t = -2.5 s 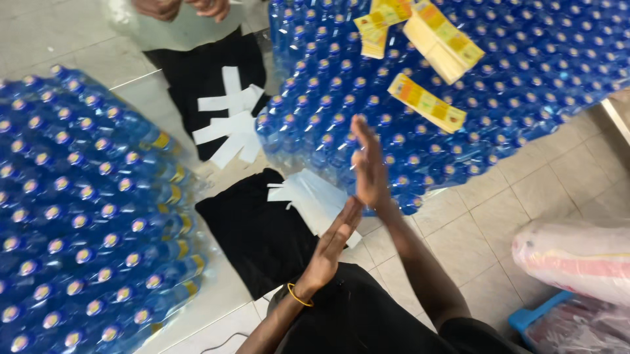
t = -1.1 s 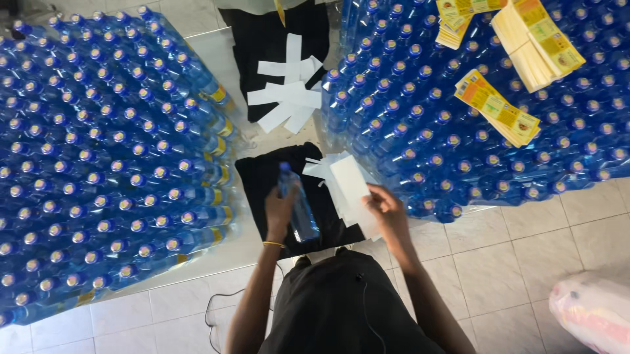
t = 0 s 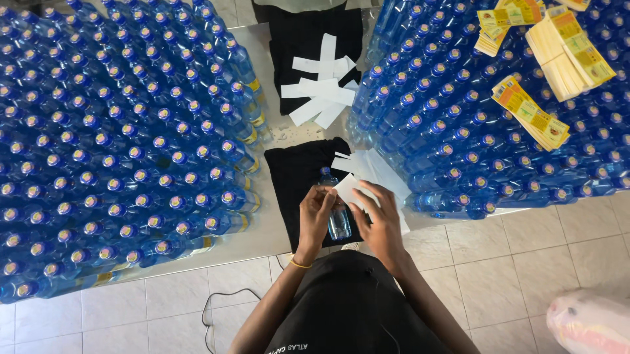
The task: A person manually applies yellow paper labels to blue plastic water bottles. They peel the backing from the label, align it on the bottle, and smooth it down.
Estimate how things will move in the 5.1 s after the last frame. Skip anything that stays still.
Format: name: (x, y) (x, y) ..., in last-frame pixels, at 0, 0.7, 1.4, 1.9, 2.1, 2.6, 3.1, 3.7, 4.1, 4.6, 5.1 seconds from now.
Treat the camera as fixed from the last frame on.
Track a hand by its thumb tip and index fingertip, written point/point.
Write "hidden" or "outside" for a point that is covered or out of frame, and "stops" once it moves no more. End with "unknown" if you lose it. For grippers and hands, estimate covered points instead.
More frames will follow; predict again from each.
yellow paper label: (352, 193) (371, 222) (354, 199) (357, 224) (356, 218) (369, 205) (375, 215) (430, 207) (333, 213) (327, 219) (337, 225)
white label backing strip: (352, 193) (364, 200) (356, 198) (358, 214) (360, 208) (366, 203) (372, 206) (363, 163) hidden hidden hidden
left hand: (335, 197)/(339, 197) (359, 201)/(360, 200) (320, 191)/(324, 193) (354, 201)/(353, 197) (338, 200)/(338, 194) (381, 225)/(371, 196) (362, 190)/(368, 193) (369, 161)/(363, 155) (322, 212)/(332, 215) (324, 227)/(327, 231) (329, 231)/(329, 236)
right hand: (353, 209)/(354, 193) (362, 209)/(360, 194) (394, 220)/(390, 224) (372, 209)/(368, 197) (379, 203)/(375, 200) (375, 205)/(372, 200) (388, 205)/(385, 201) (438, 220)/(435, 212) (363, 243)/(354, 242) (372, 230)/(361, 224) (355, 227)/(355, 229)

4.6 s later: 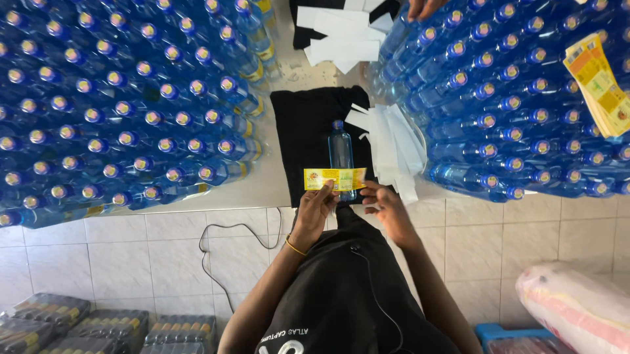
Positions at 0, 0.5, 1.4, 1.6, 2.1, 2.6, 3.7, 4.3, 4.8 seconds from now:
blue plastic water bottle: (341, 159) (341, 159) (341, 159) (341, 159) (341, 159) (343, 159) (343, 171) (343, 176) (372, 173)
yellow paper label: (335, 179) (345, 186) (344, 185) (344, 185) (344, 184) (349, 182) (360, 202) (357, 206) (376, 209)
left hand: (331, 188)/(333, 192) (335, 192)/(334, 197) (337, 189)/(333, 200) (336, 190)/(333, 200) (336, 189)/(332, 198) (336, 189)/(330, 189) (347, 162)/(344, 121) (344, 160)/(343, 121) (377, 158)/(369, 126)
right hand: (382, 197)/(370, 187) (363, 190)/(363, 191) (359, 188)/(361, 187) (358, 188)/(361, 188) (356, 188)/(360, 189) (343, 197)/(366, 183) (353, 203)/(359, 171) (359, 215)/(360, 176) (372, 188)/(381, 147)

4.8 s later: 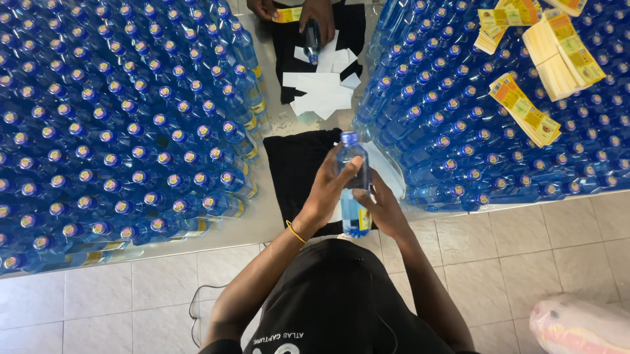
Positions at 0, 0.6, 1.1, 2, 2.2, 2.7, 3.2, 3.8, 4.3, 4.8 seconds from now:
blue plastic water bottle: (354, 184) (377, 174) (363, 161) (253, 162) (250, 157) hidden hidden hidden hidden hidden
yellow paper label: (362, 217) (373, 206) (356, 195) hidden hidden hidden hidden hidden hidden hidden
blue plastic water bottle: hidden hidden hidden hidden hidden (378, 105) (378, 105) (379, 103) (338, 101) (350, 192)
yellow paper label: hidden hidden hidden hidden hidden hidden (514, 97) (519, 99) (532, 100) (394, 185)
left hand: (356, 168)/(348, 149) (368, 203)/(357, 172) (360, 194)/(344, 168) (266, 228)/(274, 217) (260, 206)/(283, 186) (373, 180)/(360, 152) (387, 169)/(372, 144) (392, 108)/(375, 70) (348, 94)/(316, 86) (366, 180)/(341, 177)
right hand: (356, 198)/(360, 166) (396, 169)/(369, 169) (362, 166)/(369, 150) (244, 174)/(259, 148) (271, 188)/(277, 165) (470, 132)/(476, 117) (508, 121)/(514, 111) (512, 118)/(514, 112) (533, 108)/(533, 111) (397, 189)/(399, 183)

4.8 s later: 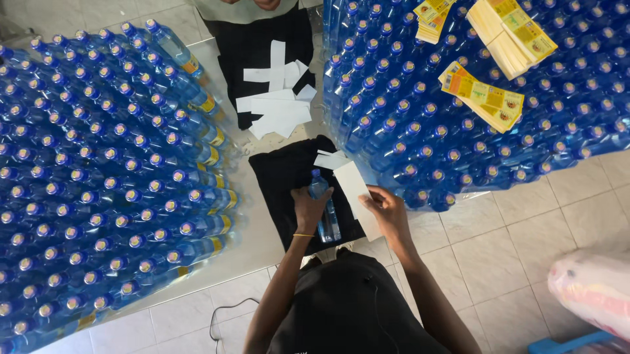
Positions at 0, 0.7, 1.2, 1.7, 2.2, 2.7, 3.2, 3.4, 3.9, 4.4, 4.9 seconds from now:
blue plastic water bottle: (324, 206) (312, 201) stops
yellow paper label: (358, 199) (310, 215) (317, 208) (345, 196) (343, 193) (348, 200) (356, 228) (356, 229) (362, 228) (351, 218) (338, 201)
white label backing strip: (358, 199) (311, 215) (321, 207) (345, 195) (342, 192) (350, 200) (351, 202) (352, 202) (352, 204) (348, 202) (340, 202)
left hand: (336, 193)/(313, 192) (294, 212)/(300, 210) (319, 214)/(323, 212) (346, 201)/(348, 200) (345, 200)/(348, 199) (343, 201)/(346, 201) (343, 205)/(342, 204) (345, 206)/(344, 205) (348, 207)/(349, 205) (345, 209)/(345, 205) (314, 200)/(318, 200)
right hand: (362, 202)/(364, 194) (316, 226)/(317, 210) (323, 223)/(319, 205) (349, 208)/(341, 195) (350, 206)/(343, 196) (345, 210)/(340, 196) (349, 207)/(340, 203) (351, 207)/(342, 203) (358, 204)/(351, 202) (350, 204)/(346, 201) (357, 223)/(355, 230)

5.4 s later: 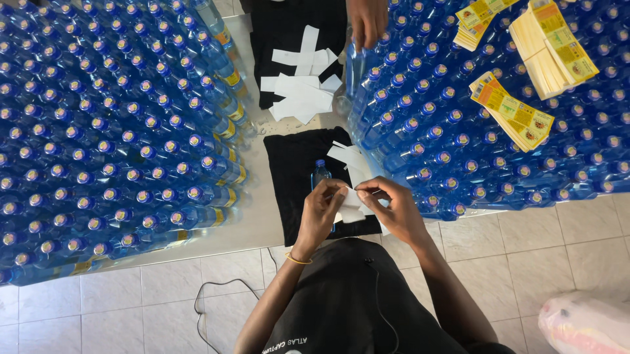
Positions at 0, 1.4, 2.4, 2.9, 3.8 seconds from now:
yellow paper label: (350, 205) (369, 193) (328, 222) stops
white label backing strip: (350, 202) (353, 185) hidden hidden hidden
left hand: (345, 195)/(346, 191) (331, 172)/(339, 177) (326, 221)/(329, 219) (316, 220)/(318, 224) (317, 222)/(314, 232)
right hand: (362, 201)/(356, 194) (404, 212)/(400, 204) (357, 255)/(348, 254) (352, 238)/(350, 223) (340, 226)/(342, 227)

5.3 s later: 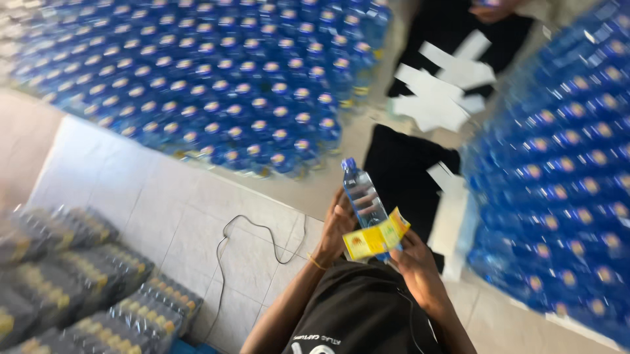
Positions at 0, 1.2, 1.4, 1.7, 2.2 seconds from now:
blue plastic water bottle: (368, 208) (394, 209) (384, 198) (358, 192) (380, 203)
yellow paper label: (376, 237) (395, 249) (393, 233) (367, 226) (365, 243)
left hand: (345, 217)/(354, 191) (415, 198)/(398, 176) (401, 189)/(386, 170) (366, 179)/(357, 168) (343, 223)/(360, 192)
right hand: (395, 257)/(396, 236) (397, 227)/(419, 190) (378, 236)/(411, 201) (358, 246)/(381, 202) (398, 212)/(363, 202)

